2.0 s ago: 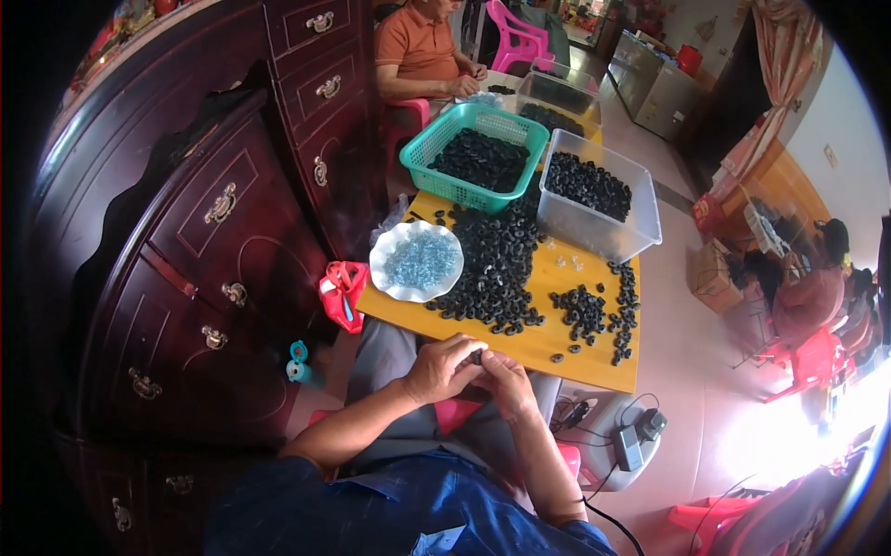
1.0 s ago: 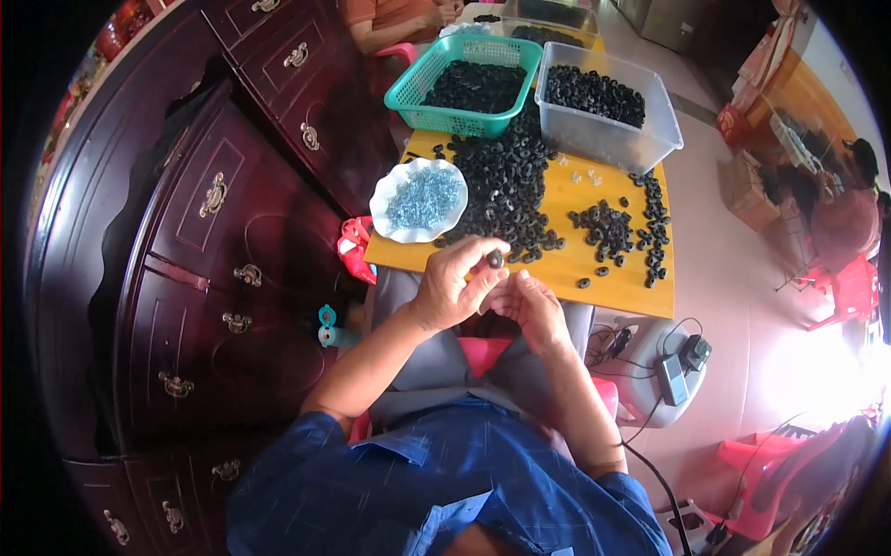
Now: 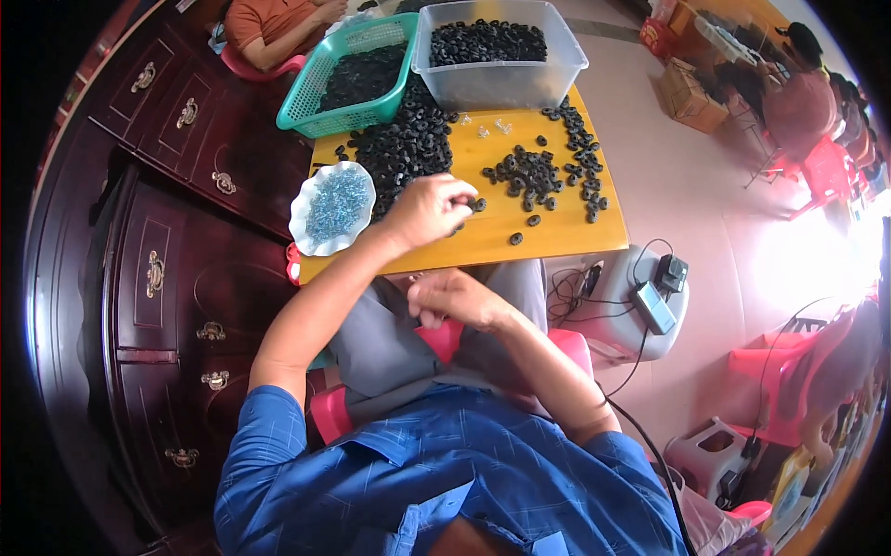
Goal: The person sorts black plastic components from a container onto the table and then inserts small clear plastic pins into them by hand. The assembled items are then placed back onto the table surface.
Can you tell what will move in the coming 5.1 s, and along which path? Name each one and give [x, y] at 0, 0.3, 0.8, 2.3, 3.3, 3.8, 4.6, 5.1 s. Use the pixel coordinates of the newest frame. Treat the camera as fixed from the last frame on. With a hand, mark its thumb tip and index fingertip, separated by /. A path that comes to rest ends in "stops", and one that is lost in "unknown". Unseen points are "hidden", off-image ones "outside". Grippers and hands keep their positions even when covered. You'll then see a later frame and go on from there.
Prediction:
black oval plastic shell: hidden hidden hidden hidden [388, 268] [396, 271] [410, 275] [414, 278]
left hand: [467, 211]/[473, 196] [521, 252]/[522, 235] [470, 246]/[466, 235] [420, 293]/[419, 287] [383, 272]/[382, 262] [391, 273]/[386, 265] [406, 278]/[404, 270] [412, 284]/[409, 274]
right hand: [412, 293]/[415, 312] [414, 355]/[428, 360] [446, 342]/[451, 345] [544, 124]/[540, 116] [409, 265]/[410, 261] [410, 271]/[410, 269] [424, 270]/[422, 268] [424, 280]/[425, 276]

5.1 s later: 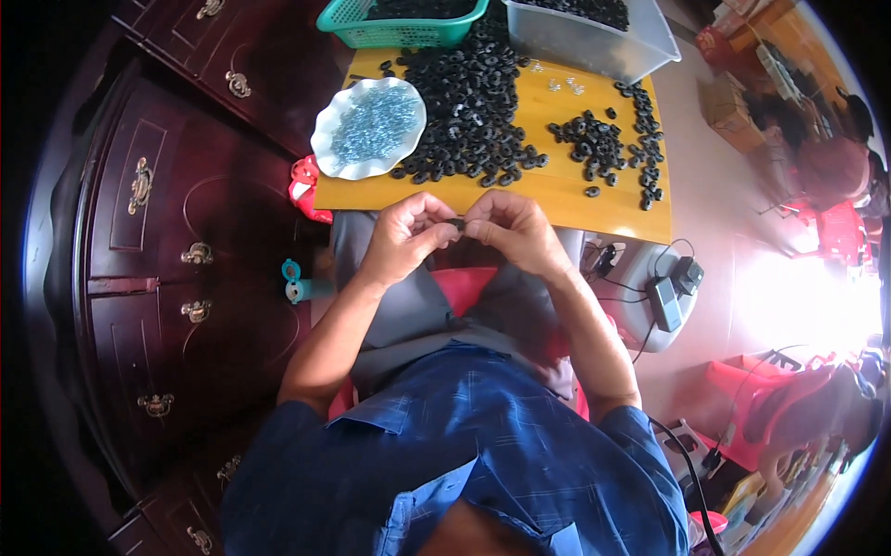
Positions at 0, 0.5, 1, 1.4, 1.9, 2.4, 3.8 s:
black oval plastic cap: hidden hidden hidden hidden hidden [482, 209] [463, 221]
right hand: [469, 228]/[469, 223] [462, 234]/[476, 237] [531, 178]/[536, 176] [562, 144]/[566, 138] [551, 143]/[549, 136] [490, 205]/[489, 201] [469, 216]/[470, 216]

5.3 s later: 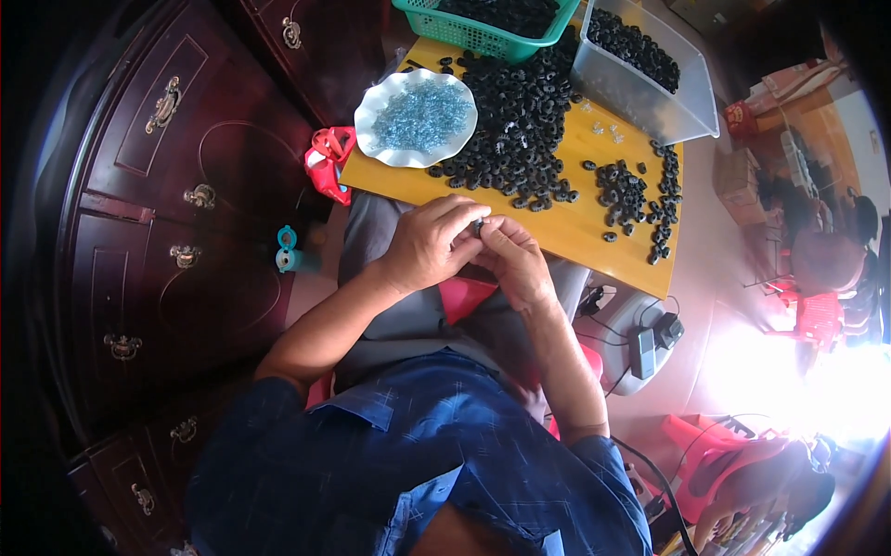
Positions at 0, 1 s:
left hand: [477, 238]/[486, 205] [489, 242]/[483, 185]

